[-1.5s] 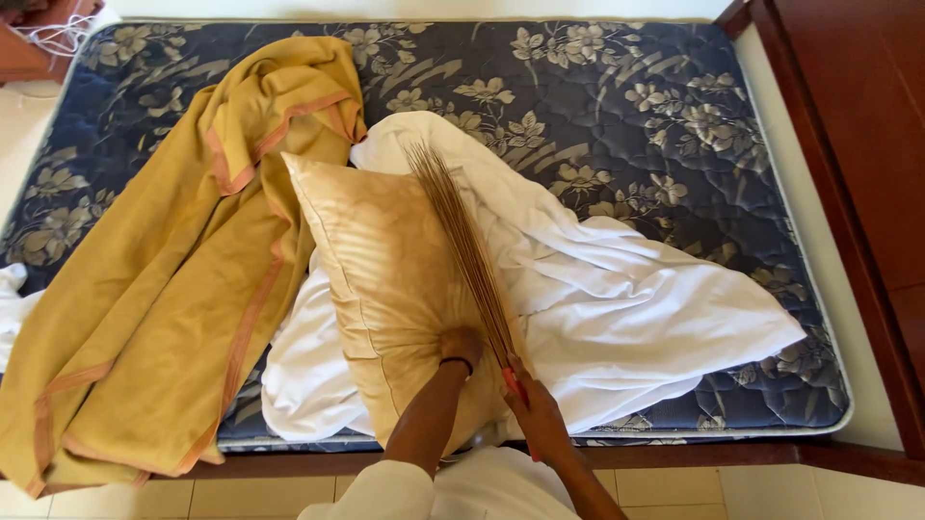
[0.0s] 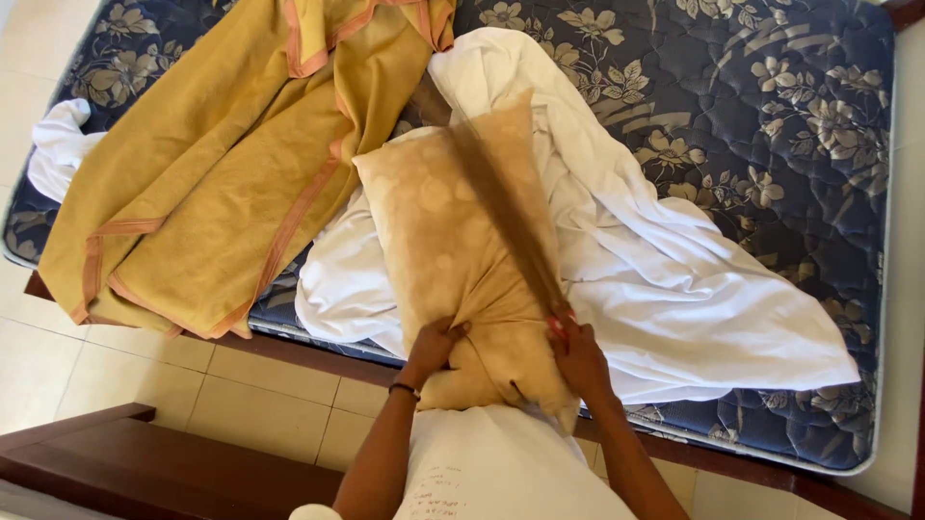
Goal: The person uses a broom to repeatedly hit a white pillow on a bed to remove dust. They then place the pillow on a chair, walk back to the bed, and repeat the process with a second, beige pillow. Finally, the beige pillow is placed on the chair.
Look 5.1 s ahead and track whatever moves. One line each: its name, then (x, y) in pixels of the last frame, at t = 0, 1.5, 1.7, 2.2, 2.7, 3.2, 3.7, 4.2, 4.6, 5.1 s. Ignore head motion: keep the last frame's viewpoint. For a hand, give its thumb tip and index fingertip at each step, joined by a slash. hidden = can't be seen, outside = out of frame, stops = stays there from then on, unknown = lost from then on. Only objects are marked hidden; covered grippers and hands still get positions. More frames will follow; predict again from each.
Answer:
stick broom with red handle: (509, 224) (541, 240) (618, 206) (606, 212) (624, 202) (591, 211) (551, 225) (550, 249) (583, 245) (525, 243)
left hand: (475, 326)/(468, 322) (495, 275)/(486, 284) (485, 284)/(477, 292) (487, 284)/(480, 290) stops
right hand: (549, 331)/(560, 319) (546, 331)/(554, 323) (582, 315)/(604, 294) (584, 329)/(607, 301) (583, 313)/(612, 286) (563, 322)/(589, 293) (547, 339)/(558, 322) (542, 341)/(559, 321) (553, 339)/(572, 316) (523, 335)/(538, 319)

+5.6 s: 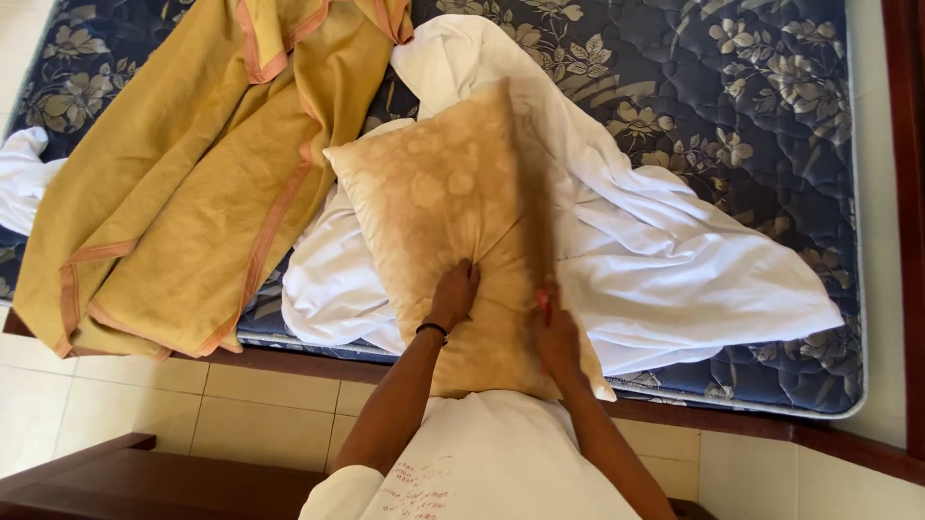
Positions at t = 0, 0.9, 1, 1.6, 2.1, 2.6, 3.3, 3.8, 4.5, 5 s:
beige pillow: (454, 238) (454, 236) (456, 238) (454, 234) (458, 232) (458, 224) (512, 228) (482, 213) (479, 213) (472, 217)
stick broom with red handle: (538, 217) (569, 214) (570, 191) (561, 213) (563, 217) (568, 230) (626, 158) (509, 236) (477, 206) (534, 167)
left hand: (480, 266)/(473, 273) (478, 269)/(471, 275) (478, 271)/(470, 277) (478, 268)/(472, 272) (485, 269)/(478, 275) (546, 287)/(508, 244) (521, 179)/(523, 181) (441, 289)/(432, 299) (463, 291)/(438, 252) (481, 294)/(472, 255)
right hand: (534, 307)/(548, 286) (549, 278)/(566, 269) (557, 277)/(573, 253) (554, 289)/(566, 267) (544, 290)/(560, 273) (553, 305)/(569, 287) (608, 269)/(626, 237) (518, 334)/(531, 298) (490, 318)/(507, 303) (511, 295)/(528, 283)

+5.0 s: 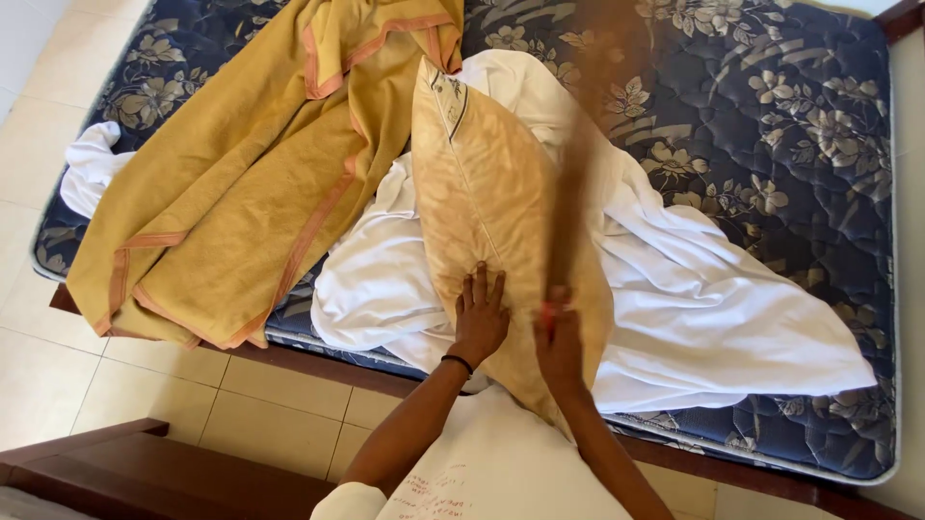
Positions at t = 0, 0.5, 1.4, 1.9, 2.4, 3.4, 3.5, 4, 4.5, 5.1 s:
stick broom with red handle: (571, 195) (551, 200) (589, 187) (524, 235) (533, 250) (553, 223) (568, 196) (564, 247) (611, 255) (595, 201)
left hand: (507, 313)/(502, 274) (509, 321)/(499, 281) (499, 323)/(491, 285) (496, 324)/(485, 288) (496, 324)/(486, 286) (507, 340)/(501, 301) (508, 341)/(502, 303) (519, 350)/(530, 312) (517, 348)/(522, 312) (511, 348)/(519, 311)
right hand: (538, 317)/(555, 307) (530, 319)/(539, 314) (547, 305)/(564, 295) (520, 328)/(535, 299) (530, 327)/(548, 290) (532, 313)/(551, 292) (539, 317)/(563, 288) (554, 330)/(569, 319) (586, 324)/(605, 306) (563, 323)/(580, 311)

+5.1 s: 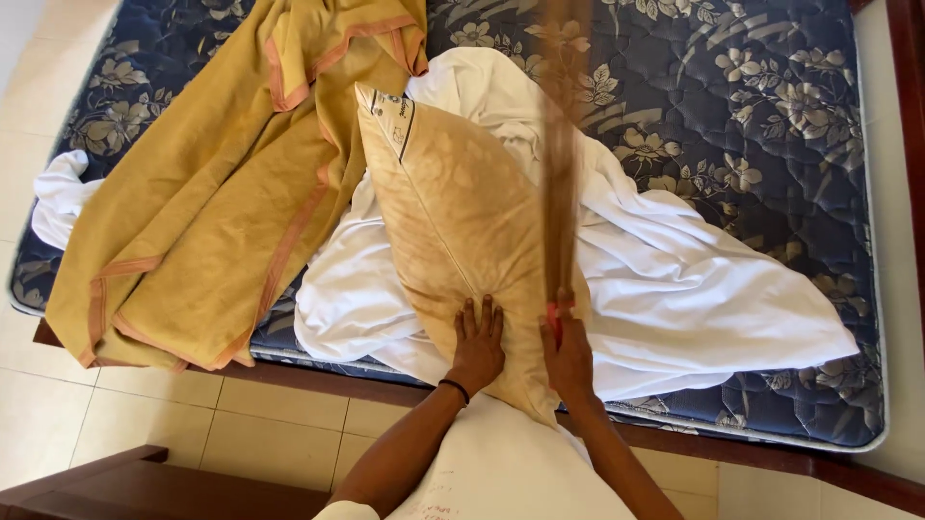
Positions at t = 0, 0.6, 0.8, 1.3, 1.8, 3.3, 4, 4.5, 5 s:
beige pillow: (473, 246) (473, 247) (465, 246) (473, 247) (463, 235) (530, 199) (530, 202) (525, 205) (514, 204)
stick broom with red handle: (559, 195) (535, 242) (577, 200) (527, 250) (572, 221) (609, 169) (576, 172) (562, 186) (616, 165)
left hand: (493, 347)/(499, 310) (493, 344)/(497, 309) (490, 348)/(495, 310) (492, 346)/(496, 311) (536, 382)/(529, 338) (428, 223)/(431, 215) (424, 232)/(434, 229) (417, 242)/(428, 241) (398, 251)/(409, 252)
right hand: (538, 319)/(556, 305) (534, 326)/(548, 318) (548, 316)/(566, 306) (537, 335)/(551, 326) (564, 323)/(585, 296) (610, 281)/(633, 272) (559, 303)/(574, 298) (570, 312)/(574, 303) (587, 288)/(595, 283)

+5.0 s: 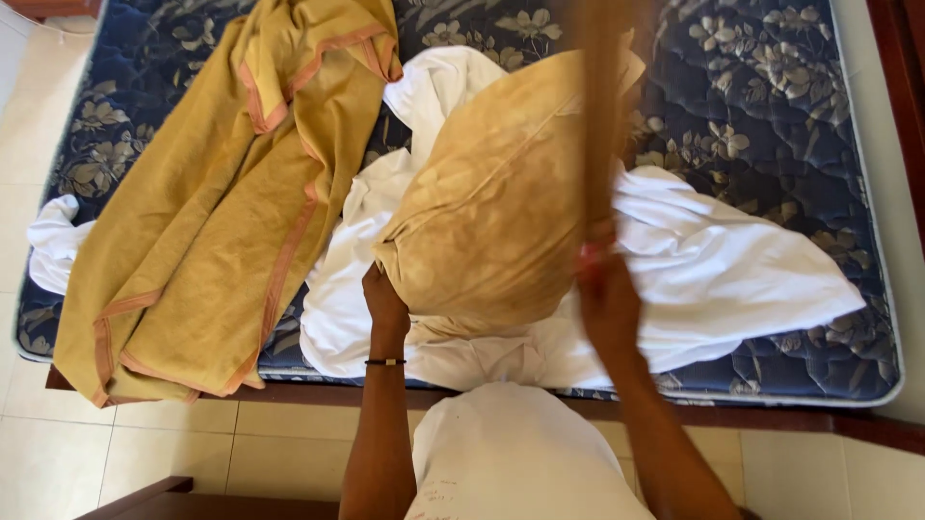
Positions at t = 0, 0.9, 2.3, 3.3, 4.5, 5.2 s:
beige pillow: (503, 195) (397, 294) (484, 237) (459, 237) (458, 238) (482, 247)
stick broom with red handle: (598, 144) (320, 179) (527, 204) (592, 159) (486, 213) (522, 184)
left hand: (392, 254)/(404, 253) (415, 296)/(341, 239) (360, 251)/(377, 252) (319, 263)/(336, 267) (404, 271)/(358, 254) (491, 332)/(476, 292)
right hand: (582, 272)/(590, 266) (417, 329)/(416, 303) (541, 310)/(553, 307) (586, 242)/(603, 219) (523, 323)/(546, 282) (549, 290)/(569, 260)

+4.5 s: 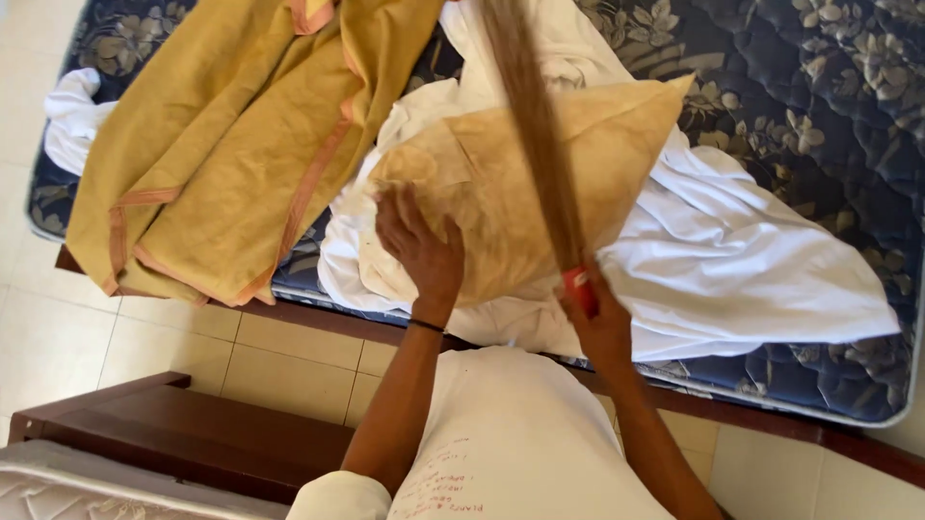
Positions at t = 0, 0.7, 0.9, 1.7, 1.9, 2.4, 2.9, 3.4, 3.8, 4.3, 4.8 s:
beige pillow: (513, 188) (524, 204) (524, 197) (520, 199) (513, 198) (508, 204) (514, 202) (518, 198) (519, 203) (485, 203) (525, 170)
stick broom with red handle: (546, 166) (589, 141) (874, 218) (726, 195) (623, 207) (548, 214) (553, 208) (511, 181) (629, 194) (710, 262) (766, 217)
left hand: (448, 213)/(405, 186) (516, 292)/(508, 250) (508, 285)/(498, 243) (510, 281)/(501, 238) (509, 280)/(501, 236) (504, 285)/(496, 241) (504, 289)/(496, 248) (504, 291)/(497, 249) (541, 262)/(534, 235) (639, 188)/(623, 146) (543, 82)/(535, 58)
right hand: (563, 289)/(594, 251) (593, 261)/(621, 233) (796, 249)/(908, 238) (620, 279)/(643, 268) (603, 287)/(612, 276) (538, 303)/(548, 298) (547, 282)/(550, 290) (531, 280)/(526, 287) (602, 286)/(627, 261) (656, 371)/(688, 353) (694, 353)/(742, 328)

